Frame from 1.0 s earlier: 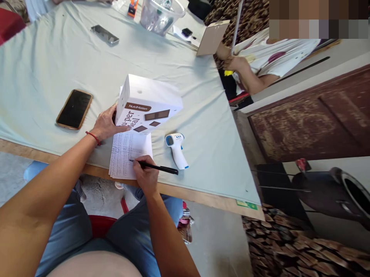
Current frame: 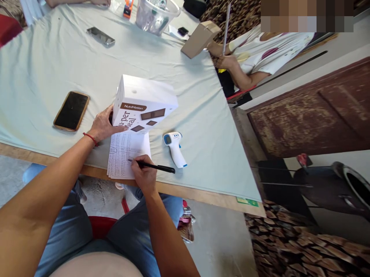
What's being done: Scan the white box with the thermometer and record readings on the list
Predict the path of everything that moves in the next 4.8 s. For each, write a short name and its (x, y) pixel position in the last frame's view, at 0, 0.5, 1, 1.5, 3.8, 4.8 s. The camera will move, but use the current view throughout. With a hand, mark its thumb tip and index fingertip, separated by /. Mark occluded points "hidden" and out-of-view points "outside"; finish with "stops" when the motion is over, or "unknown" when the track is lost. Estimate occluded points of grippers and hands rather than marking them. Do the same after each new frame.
black pen: (153, 166) (151, 168) (151, 168) (151, 168) (132, 138) (138, 128)
white and blue infrared thermometer: (175, 148) (175, 148) (175, 148) (175, 148) (175, 148) (158, 111)
white Super Meal box: (143, 105) (142, 105) (142, 105) (142, 104) (123, 96) (127, 84)
left hand: (125, 130)/(121, 109) (125, 129)/(121, 110) (125, 129)/(120, 109) (125, 129)/(120, 110) (111, 109)/(102, 97) (115, 104)/(113, 105)
right hand: (133, 162)/(134, 163) (133, 163)/(133, 164) (133, 162)/(133, 163) (133, 162)/(133, 163) (147, 144)/(147, 135) (150, 118)/(140, 125)

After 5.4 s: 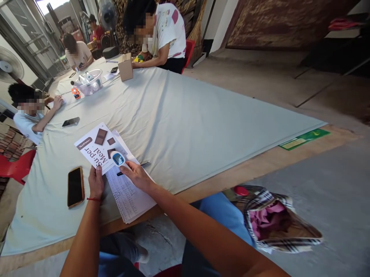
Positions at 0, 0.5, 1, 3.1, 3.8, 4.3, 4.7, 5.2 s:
black pen: (121, 173) (121, 173) (121, 173) (143, 202) (136, 209) (132, 212) (128, 214) (123, 216)
white and blue infrared thermometer: (120, 160) (121, 160) (161, 155) (162, 166) stops
white Super Meal box: (99, 148) (100, 150) (97, 146) hidden (118, 151) stops
right hand: (119, 166)/(119, 169) (121, 166)/(120, 168) (158, 165)/(158, 165) (146, 193)/(145, 193) (143, 202)/(143, 202) stops

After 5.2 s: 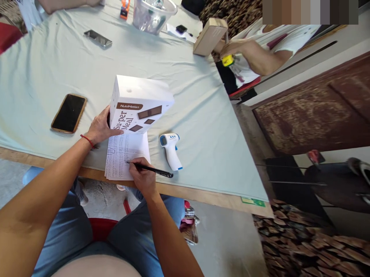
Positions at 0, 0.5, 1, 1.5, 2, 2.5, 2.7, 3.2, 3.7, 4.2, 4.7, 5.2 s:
black pen: (151, 168) (153, 169) (154, 169) (154, 169) (160, 151) (178, 131) stops
white and blue infrared thermometer: (171, 149) (171, 149) (171, 149) (171, 149) (171, 149) (172, 134) (158, 122) (147, 113) (145, 115) (173, 129) (180, 139) (181, 143)
white Super Meal box: (140, 105) (140, 105) (140, 104) (140, 104) (133, 99) (124, 90) (124, 89) (125, 87) (125, 87) (126, 85) (126, 86) (128, 90)
left hand: (121, 133)/(117, 107) (122, 133)/(117, 107) (121, 132)/(117, 108) (120, 132)/(118, 107) (117, 119)/(107, 99) (113, 108)/(109, 98) (114, 107)/(110, 99) (114, 104)/(113, 101) (114, 104)/(113, 101) (115, 104)/(112, 100) (115, 103)/(112, 98) (118, 109)/(114, 102)
right hand: (131, 165)/(131, 165) (133, 164)/(132, 165) (133, 164)/(132, 165) (133, 164)/(132, 164) (150, 153)/(146, 150) (163, 144)/(166, 142) (150, 133)/(147, 127) (137, 122)/(128, 123) (135, 123)/(128, 125) (163, 136)/(154, 131) (172, 144)/(172, 138) (159, 144)/(158, 137)

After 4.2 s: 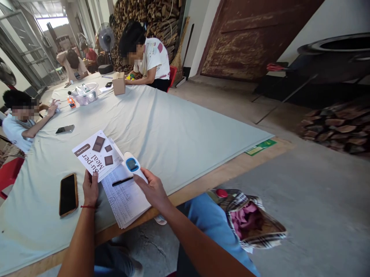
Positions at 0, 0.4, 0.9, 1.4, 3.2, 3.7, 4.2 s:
black pen: (124, 180) (124, 180) (124, 180) (138, 193) (122, 217) stops
white and blue infrared thermometer: (134, 166) (152, 162) (160, 161) (162, 172) stops
white Super Meal box: (97, 155) (97, 155) (100, 156) (106, 157) hidden (115, 158) (115, 157)
left hand: (96, 172)/(96, 167) (96, 171)/(95, 166) (100, 172)/(98, 168) (106, 176)/(101, 169) unknown
right hand: (133, 174)/(130, 170) (151, 169)/(151, 162) (147, 172)/(144, 167) (145, 189)/(147, 190) (139, 208)/(140, 208) stops

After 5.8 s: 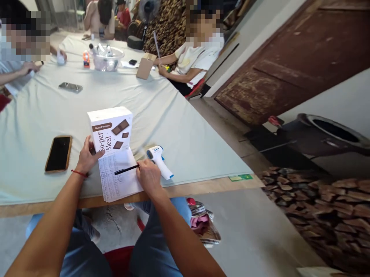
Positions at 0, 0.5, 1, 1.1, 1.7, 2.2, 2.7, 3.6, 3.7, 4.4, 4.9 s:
black pen: (127, 169) (115, 165) (115, 165) (115, 165) (115, 165) (115, 165) (115, 165) (115, 165) (115, 165) (132, 166) (159, 187)
white and blue infrared thermometer: (159, 161) (156, 154) (149, 150) (141, 152) (123, 150) (123, 149) (133, 150) (156, 149) (155, 148) (158, 161) (158, 161)
white Super Meal box: (110, 132) (105, 130) (104, 129) (104, 129) (106, 131) (106, 130) (105, 128) (101, 126) (105, 126) (111, 131) (124, 138)
left hand: (104, 151)/(95, 138) (98, 145)/(90, 136) (97, 144)/(91, 137) (97, 144)/(91, 137) (99, 146)/(93, 137) (98, 146)/(92, 137) (98, 144)/(92, 136) (102, 143)/(95, 138) (104, 145)/(96, 139) (107, 150)/(100, 138) (113, 164)/(106, 143)
right hand: (140, 168)/(136, 166) (154, 163)/(161, 157) (144, 160)/(142, 161) (138, 159)/(136, 164) (122, 153)/(121, 163) (122, 153)/(120, 162) (133, 155)/(130, 164) (154, 157)/(158, 149) (152, 157)/(158, 150) (142, 171)/(140, 172) (127, 185)/(129, 186)

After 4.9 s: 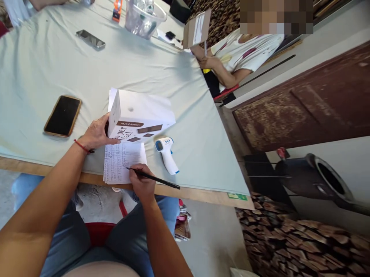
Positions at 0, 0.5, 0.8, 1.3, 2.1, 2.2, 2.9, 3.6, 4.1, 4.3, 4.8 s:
black pen: (154, 178) (152, 178) (151, 177) (154, 178) (151, 178) (151, 177) (153, 178) (152, 178) (154, 178) (153, 178) (148, 156)
white Super Meal box: (140, 117) (141, 117) (140, 117) (140, 117) (140, 116) (140, 116) (141, 115) (141, 116) (141, 116) (141, 116) (136, 110)
left hand: (119, 143)/(117, 116) (119, 143)/(118, 118) (119, 143)/(118, 117) (121, 143)/(119, 118) (121, 143)/(119, 118) (121, 143)/(119, 118) (121, 143)/(119, 118) (121, 143)/(119, 117) (121, 143)/(119, 118) (122, 143)/(119, 118) (118, 133)/(109, 105)
right hand: (129, 169)/(130, 170) (129, 171)/(128, 172) (128, 171)/(127, 172) (131, 171)/(129, 172) (129, 171)/(128, 171) (130, 171)/(128, 172) (132, 171)/(130, 172) (131, 171)/(130, 172) (132, 171)/(131, 172) (132, 171)/(131, 172) (150, 160)/(146, 159)

